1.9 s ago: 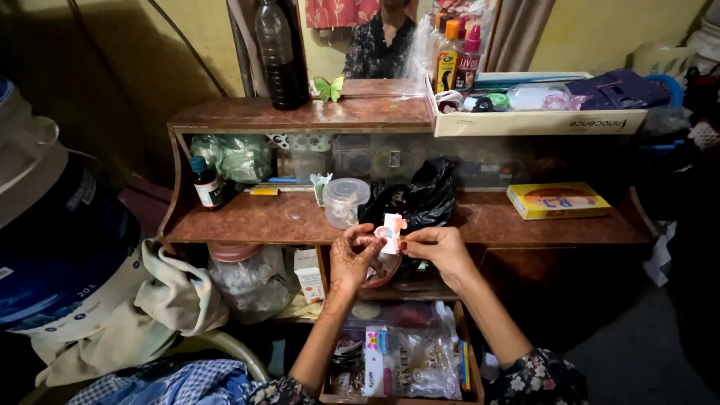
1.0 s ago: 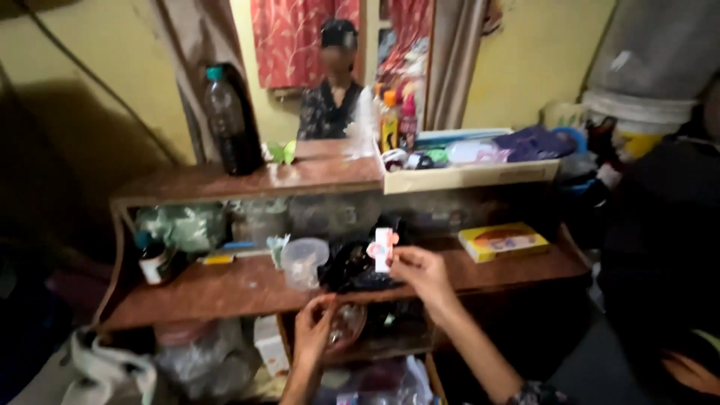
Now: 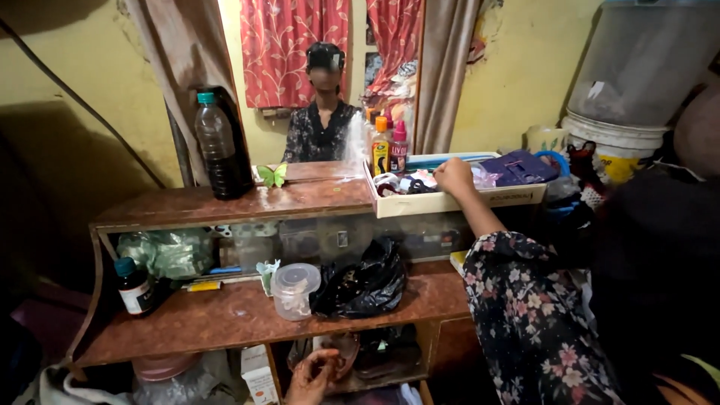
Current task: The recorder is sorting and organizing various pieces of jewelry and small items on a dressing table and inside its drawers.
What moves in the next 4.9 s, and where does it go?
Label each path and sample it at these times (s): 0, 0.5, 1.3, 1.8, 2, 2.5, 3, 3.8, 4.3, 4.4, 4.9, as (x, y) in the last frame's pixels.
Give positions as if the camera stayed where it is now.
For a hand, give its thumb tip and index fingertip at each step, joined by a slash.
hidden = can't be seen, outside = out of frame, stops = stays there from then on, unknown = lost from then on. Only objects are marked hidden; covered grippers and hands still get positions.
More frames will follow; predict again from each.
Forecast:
thin multicolored hair band: hidden hidden hidden (350, 266) (356, 258) (371, 255) (412, 162) (414, 154) (411, 159) (409, 159) hidden
left hand: (332, 363)/(336, 355) (344, 352)/(347, 347) (344, 354)/(347, 348) (345, 355)/(347, 348) (349, 352)/(351, 346) (354, 339)/(358, 335) (350, 346)/(352, 340) (341, 352)/(339, 348) (337, 357)/(343, 354) (338, 357)/(343, 353) (331, 364)/(333, 358)
right hand: (437, 174)/(436, 172) (373, 254)/(365, 250) (349, 288)/(348, 278) (355, 271)/(354, 264) (364, 262)/(364, 258) (383, 264)/(374, 264) (425, 172)/(424, 165) (419, 151)/(424, 143) (415, 157)/(417, 156) (416, 156)/(416, 156) (401, 164)/(406, 168)

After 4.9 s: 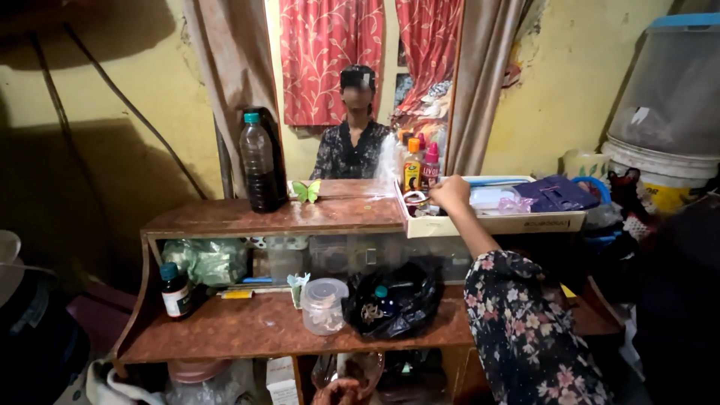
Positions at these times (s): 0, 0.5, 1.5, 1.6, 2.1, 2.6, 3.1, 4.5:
dark blue earring card: (386, 306) (386, 306) (391, 288) (395, 286) (383, 346) outside outside (338, 297)
left hand: (352, 387)/(353, 380) (358, 379)/(362, 375) (375, 363)/(377, 354) (377, 364)/(380, 355) (360, 377)/(365, 366) outside outside (319, 302)/(324, 275)
right hand: (430, 188)/(435, 192) (424, 192)/(425, 188) (397, 284)/(396, 277) (398, 281)/(396, 274) (399, 346)/(393, 339) outside outside (347, 294)/(340, 291)

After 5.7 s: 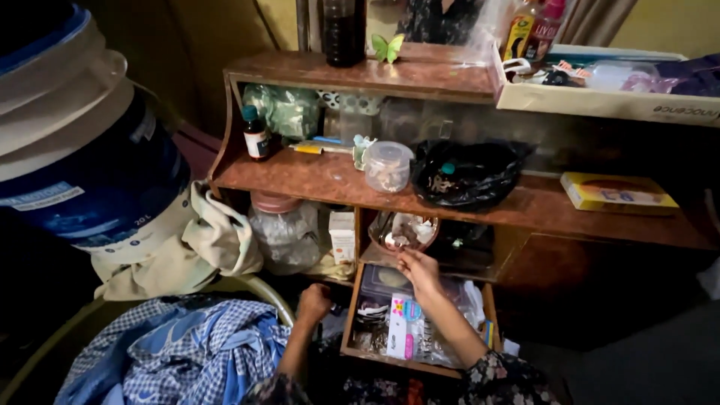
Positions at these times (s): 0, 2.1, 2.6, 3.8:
left hand: (327, 293)/(328, 286) (340, 299)/(335, 300) (390, 227)/(398, 224) (389, 226)/(393, 222)
right hand: (403, 255)/(401, 252) (445, 184)/(449, 173) (423, 203)/(419, 194) (402, 232)/(397, 230)

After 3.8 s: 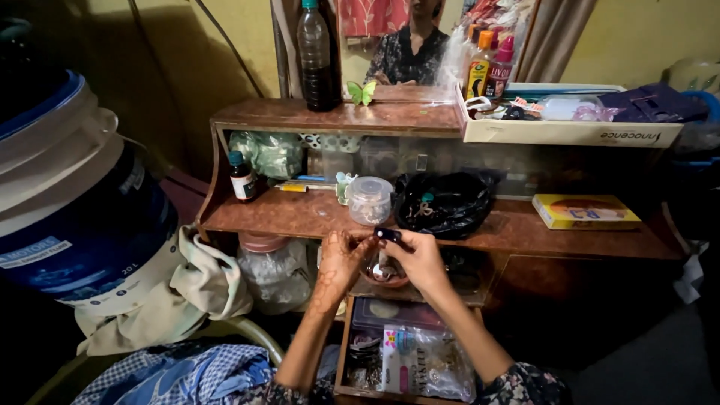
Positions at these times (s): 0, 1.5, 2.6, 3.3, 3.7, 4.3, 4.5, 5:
dark blue earring card: (387, 234) (367, 197) hidden hidden hidden hidden hidden hidden
round clear jar lid: (370, 188) (376, 168) (367, 180) (369, 183) (367, 191) stops
pale flower hair claw: (344, 187) (344, 187) (344, 187) (343, 183) (329, 184) (323, 196) (327, 195) (366, 178)
left hand: (372, 240)/(376, 236) (370, 156)/(369, 150) (356, 202)/(366, 187) (347, 202)/(339, 173) (332, 195)/(325, 175) (319, 194)/(307, 189) (322, 194)/(311, 190) (361, 183)/(349, 169)
right hand: (384, 245)/(380, 244) (378, 185)/(376, 183) (385, 193)/(381, 175) (369, 211)/(381, 183) (363, 208)/(380, 194) (365, 219)/(357, 190) (366, 221)/(358, 191) (380, 195)/(394, 164)

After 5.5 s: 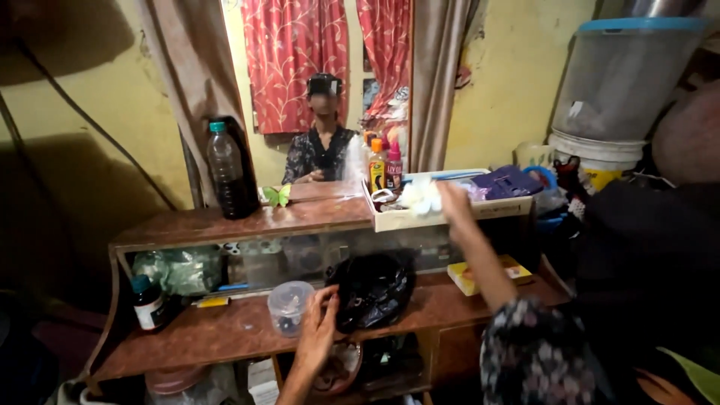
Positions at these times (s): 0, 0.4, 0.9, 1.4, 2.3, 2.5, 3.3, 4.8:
pale flower hair claw: (422, 196) (430, 185) (442, 193) stops
small beige claw clip: hidden (352, 303) (352, 303) (352, 303) (348, 302) (347, 302) hidden (388, 201)
left hand: (334, 298)/(334, 288) (312, 331)/(315, 322) (319, 346)/(321, 334) (296, 326)/(292, 310) (323, 337)/(321, 318) (325, 337)/(325, 320) (327, 343)/(326, 323) (327, 319)/(316, 314)
right hand: (436, 184)/(428, 189) (446, 173)/(449, 185) (457, 188)/(464, 187) (429, 206)/(429, 202) (348, 306)/(356, 297) (351, 307)/(354, 302) (348, 321)/(349, 305) (357, 292)/(352, 282)

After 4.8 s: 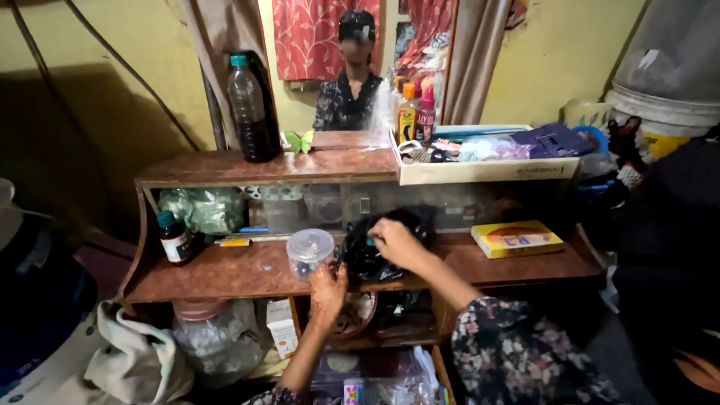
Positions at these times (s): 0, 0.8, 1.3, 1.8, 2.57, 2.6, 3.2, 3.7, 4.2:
thin metal bangle: hidden hidden hidden (397, 256) (380, 255) (380, 255) (383, 253) (386, 252) hidden
right hand: (376, 244)/(372, 234) (374, 255)/(377, 251) (377, 226)/(377, 222) (399, 241)/(397, 240) (393, 258)/(382, 251) (392, 259)/(382, 250) (387, 260)/(383, 253) (387, 245)/(383, 238) (378, 235)/(373, 228)

